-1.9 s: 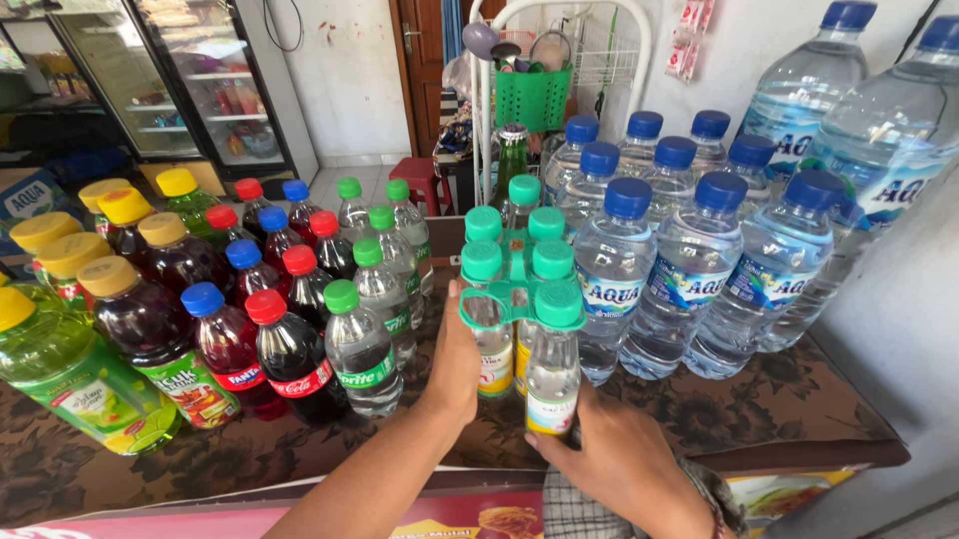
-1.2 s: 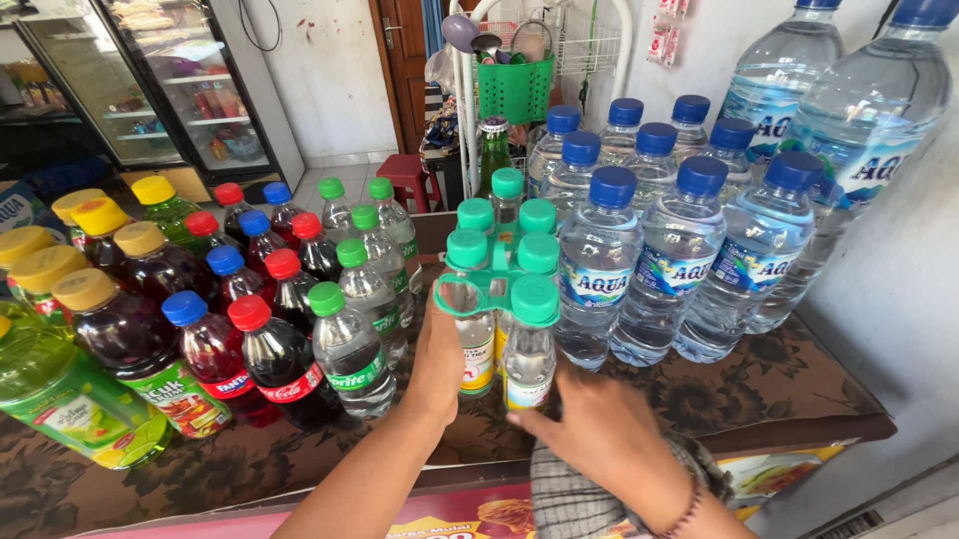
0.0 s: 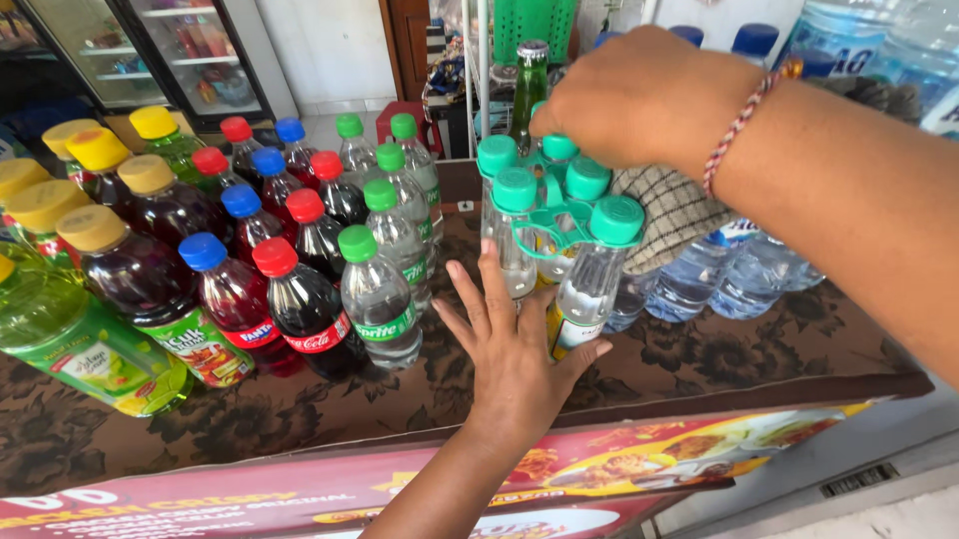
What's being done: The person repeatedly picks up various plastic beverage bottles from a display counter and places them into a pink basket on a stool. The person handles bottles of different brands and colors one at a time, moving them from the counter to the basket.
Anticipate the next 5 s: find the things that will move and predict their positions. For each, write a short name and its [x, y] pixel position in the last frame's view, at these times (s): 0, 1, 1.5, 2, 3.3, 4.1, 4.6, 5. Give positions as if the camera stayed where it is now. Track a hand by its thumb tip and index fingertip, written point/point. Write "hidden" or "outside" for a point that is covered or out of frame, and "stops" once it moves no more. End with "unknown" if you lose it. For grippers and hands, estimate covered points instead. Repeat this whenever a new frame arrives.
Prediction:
pack of teal-capped clear bottles: [554, 243] [524, 242] stops
grey checked cloth: [667, 213] [668, 369] [450, 489] outside outside outside outside outside
small Sprite bottle: [379, 302] [379, 302] [379, 302] [379, 302] [219, 482] outside outside outside
left hand: [601, 350]/[549, 285] [587, 412]/[550, 346] [464, 506]/[429, 446] outside outside/[214, 471] outside outside outside
right hand: [590, 134]/[542, 139] [669, 357]/[701, 277] [489, 513]/[476, 470] [285, 385]/[301, 316] [314, 404]/[266, 372] outside outside outside

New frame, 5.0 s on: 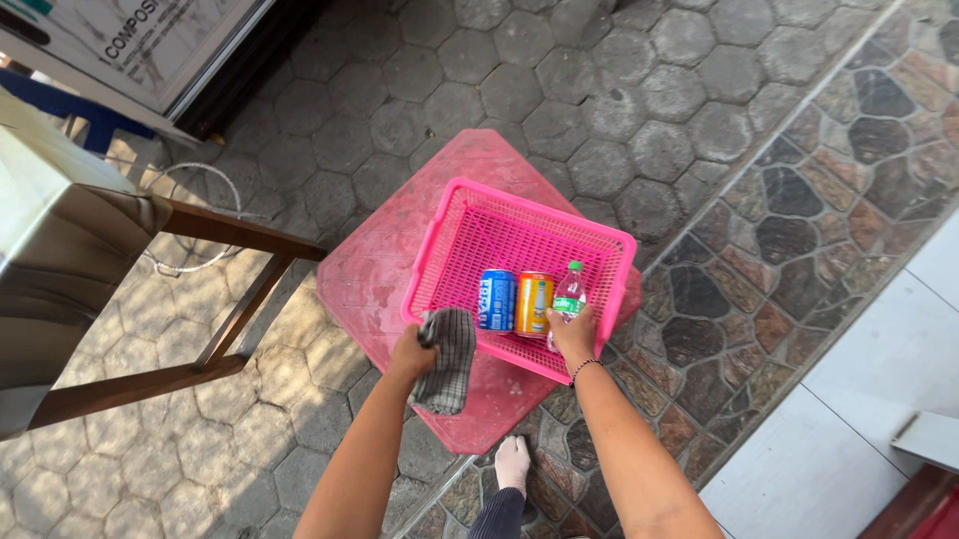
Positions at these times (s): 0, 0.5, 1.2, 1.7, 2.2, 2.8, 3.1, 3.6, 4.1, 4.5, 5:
grey checked cloth: [447, 359] [459, 384] hidden hidden hidden hidden hidden hidden [438, 388] stops
small Sprite bottle: [566, 304] [556, 304] hidden hidden hidden hidden hidden [514, 317] stops
small Sprite bottle: hidden hidden hidden hidden hidden hidden hidden outside [630, 456] [545, 338] [565, 312]
left hand: [437, 348]/[424, 332] [451, 378]/[436, 370] [702, 536]/[726, 490] unknown
right hand: [547, 313]/[580, 307] [546, 325]/[578, 298] outside unknown

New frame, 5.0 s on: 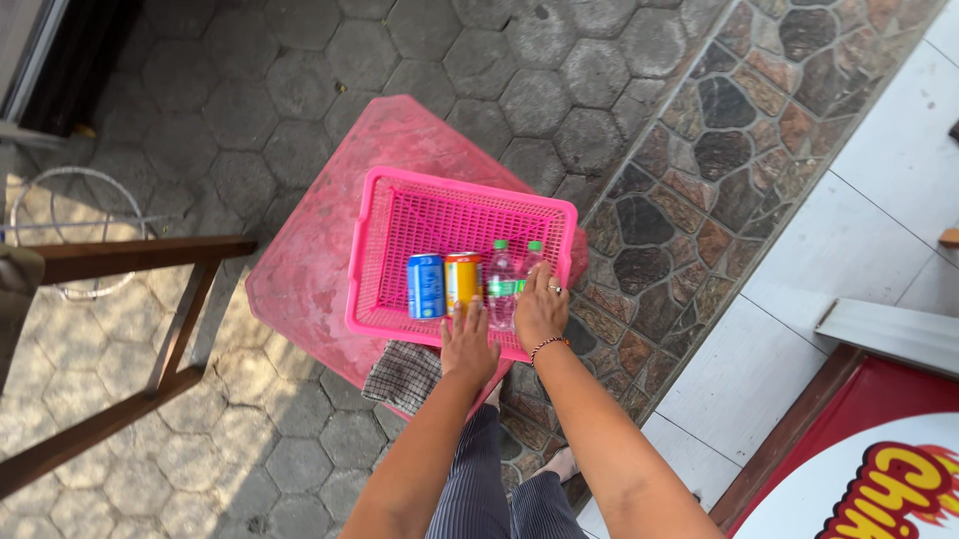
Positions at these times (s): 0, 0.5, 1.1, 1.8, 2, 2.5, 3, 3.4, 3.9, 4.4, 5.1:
small Sprite bottle: [530, 277] [485, 283] stops
small Sprite bottle: hidden hidden hidden hidden hidden hidden outside outside [531, 319] [524, 261] [532, 266]
left hand: [497, 344]/[482, 305] [540, 401]/[537, 357] outside unknown
right hand: [516, 297]/[537, 264] [606, 401]/[635, 377] outside unknown

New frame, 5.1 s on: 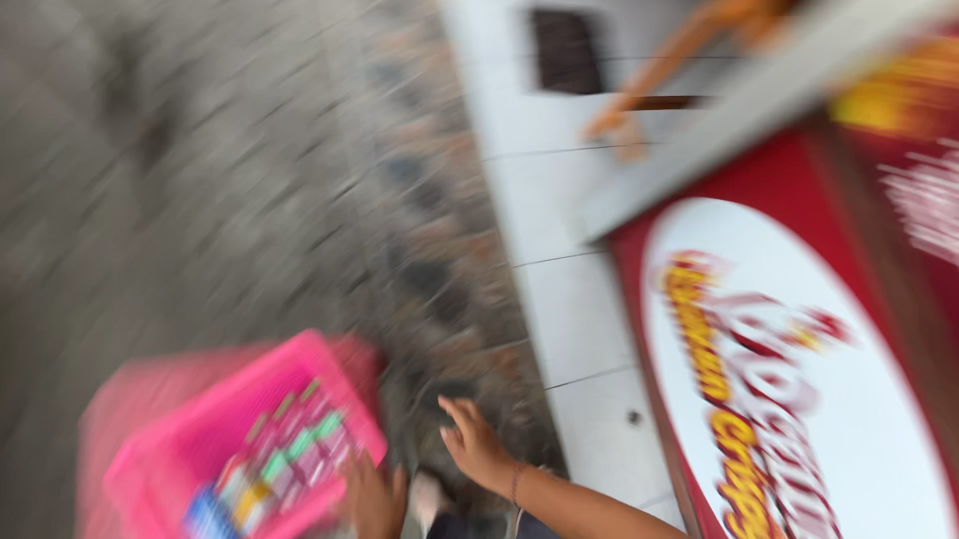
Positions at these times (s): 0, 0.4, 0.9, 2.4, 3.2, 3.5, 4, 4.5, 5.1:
small Sprite bottle: hidden hidden hidden outside [390, 398] [302, 423] [260, 424] [255, 406] [255, 406]
left hand: [404, 463]/[364, 438] [694, 417]/[694, 361] outside outside [410, 451]/[359, 424] [330, 437]/[286, 438] [257, 447]/[246, 421] [303, 470]/[272, 450] [616, 422]/[628, 383]
right hand: [444, 433]/[441, 402] [946, 480]/outside unknown

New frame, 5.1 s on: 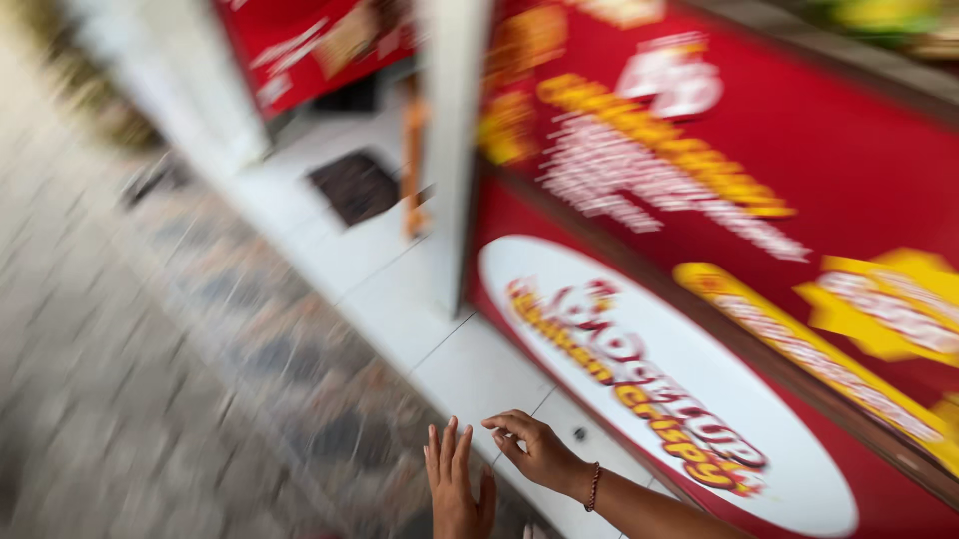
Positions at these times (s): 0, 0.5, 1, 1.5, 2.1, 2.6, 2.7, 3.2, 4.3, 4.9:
small Coca-Cola bottle: outside outside outside [787, 278] outside outside outside outside stops
small Coca-Cola bottle: hidden hidden hidden hidden hidden hidden hidden hidden outside [783, 236]
left hand: [485, 469]/[466, 430] [881, 304]/[922, 227] outside [758, 382]/[698, 277] outside outside outside outside [885, 294]/[863, 208] outside
right hand: [497, 443]/[486, 430] outside outside [739, 207]/[714, 168] outside outside outside outside outside unknown

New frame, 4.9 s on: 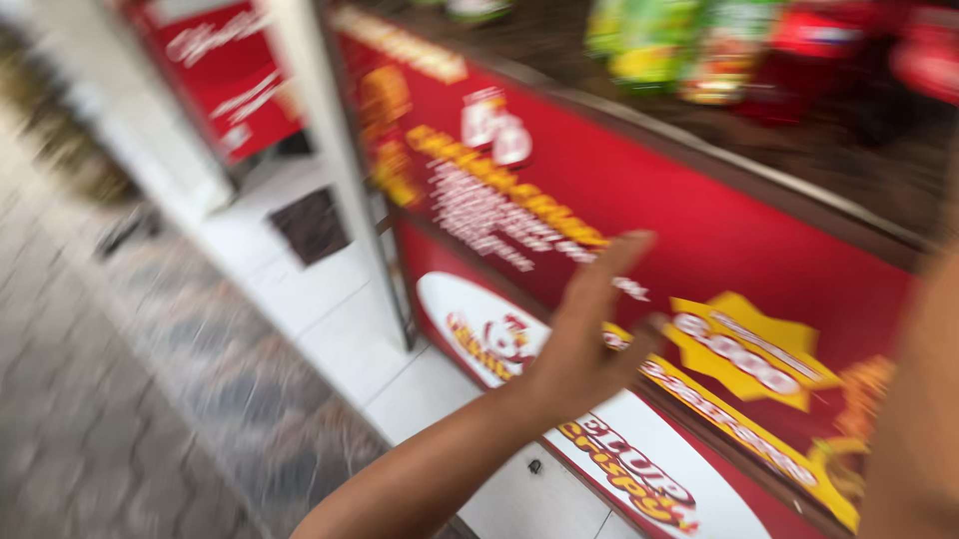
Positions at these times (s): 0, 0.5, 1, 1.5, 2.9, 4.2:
small Coca-Cola bottle: [529, 281] [357, 412] outside outside hidden outside
small Coca-Cola bottle: hidden hidden hidden hidden [790, 40] [365, 339]
left hand: [663, 324]/[644, 243] [388, 472]/[346, 403] outside outside [600, 294]/[594, 222] [376, 409]/[334, 354]

